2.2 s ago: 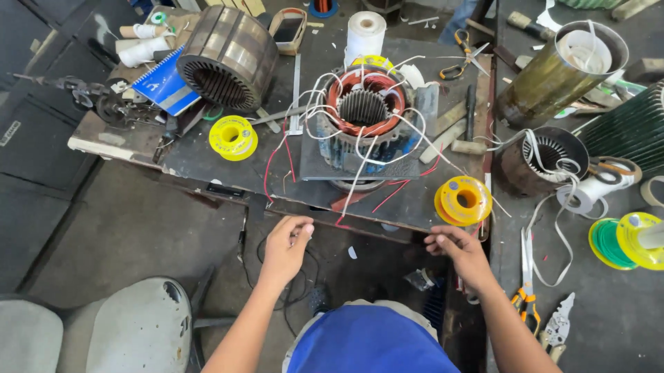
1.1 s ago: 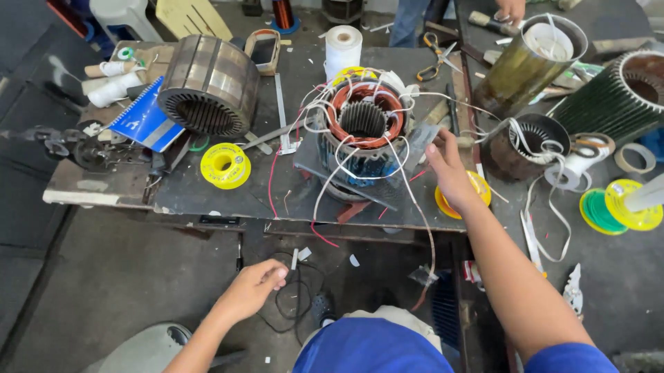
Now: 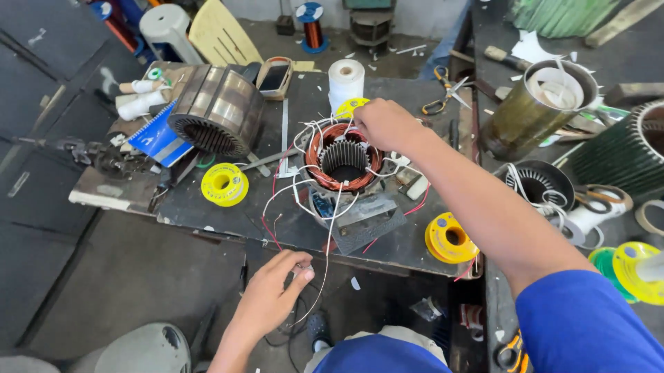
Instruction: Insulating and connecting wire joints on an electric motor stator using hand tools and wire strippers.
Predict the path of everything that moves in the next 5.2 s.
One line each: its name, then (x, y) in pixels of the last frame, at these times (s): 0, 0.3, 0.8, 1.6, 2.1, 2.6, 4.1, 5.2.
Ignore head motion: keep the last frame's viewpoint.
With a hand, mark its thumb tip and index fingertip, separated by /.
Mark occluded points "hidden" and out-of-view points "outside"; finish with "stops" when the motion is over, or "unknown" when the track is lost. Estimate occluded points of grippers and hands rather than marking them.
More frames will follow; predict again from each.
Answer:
short red wire: (419, 205) (419, 205) (419, 205) (419, 205) (419, 205) (419, 205) (499, 245) (358, 351)
left hand: (310, 270)/(311, 263) (323, 269)/(319, 261) (312, 291)/(317, 283) outside/(287, 366) (242, 314)/(244, 310) outside/(348, 368) (263, 310)/(271, 280) (352, 360)/(357, 362)
right hand: (365, 123)/(368, 132) (360, 124)/(367, 131) (375, 143)/(370, 134) (392, 337)/(389, 329) (527, 195)/(521, 189) (434, 181)/(425, 178) (532, 249)/(533, 247) (357, 327)/(364, 345)

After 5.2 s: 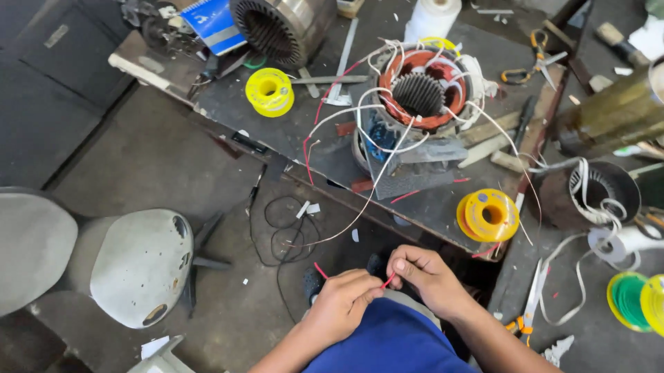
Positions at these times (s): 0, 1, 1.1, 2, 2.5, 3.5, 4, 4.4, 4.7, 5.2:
short red wire: (382, 284) (325, 263) (342, 254) (345, 228) (361, 243) (423, 245) (447, 263) (473, 260) (510, 239) (521, 244)
large orange-handled scissors: (527, 316) (527, 316) (527, 316) (527, 316) (527, 316) (527, 316) (527, 316) (527, 316) (530, 316) (496, 342)
left hand: (381, 288)/(382, 292) (339, 248)/(338, 251) (351, 254)/(352, 254) (343, 227)/(360, 233) (371, 240)/(378, 234) (427, 251)/(437, 263) (428, 269)/(431, 275) (476, 262)/(474, 269) (516, 240)/(514, 244) (518, 242)/(517, 245)
right hand: (392, 262)/(391, 279) (375, 226)/(366, 217) (370, 225)/(360, 219) (378, 210)/(371, 210) (379, 201)/(371, 207) (434, 233)/(427, 241) (472, 257)/(467, 265) (499, 283)/(499, 271) (509, 342)/(539, 333) (465, 348)/(478, 332)

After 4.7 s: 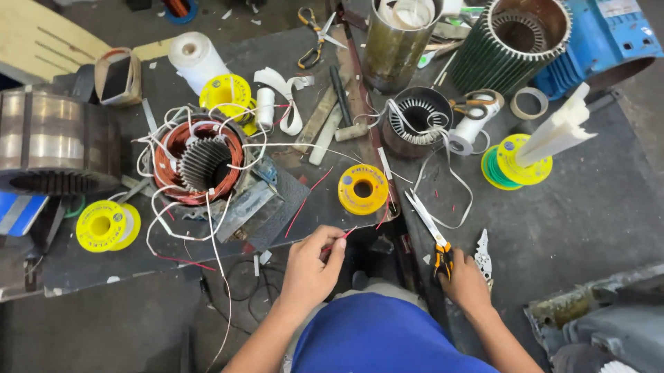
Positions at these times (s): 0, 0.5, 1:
short red wire: (340, 238) (346, 240) (301, 240)
large orange-handled scissors: (441, 243) (408, 300) (287, 296)
left hand: (341, 241)/(343, 242) (340, 244)/(344, 244) (297, 245)/(300, 243)
right hand: (440, 276)/(455, 252) (397, 325)/(404, 298) (318, 317)/(327, 285)

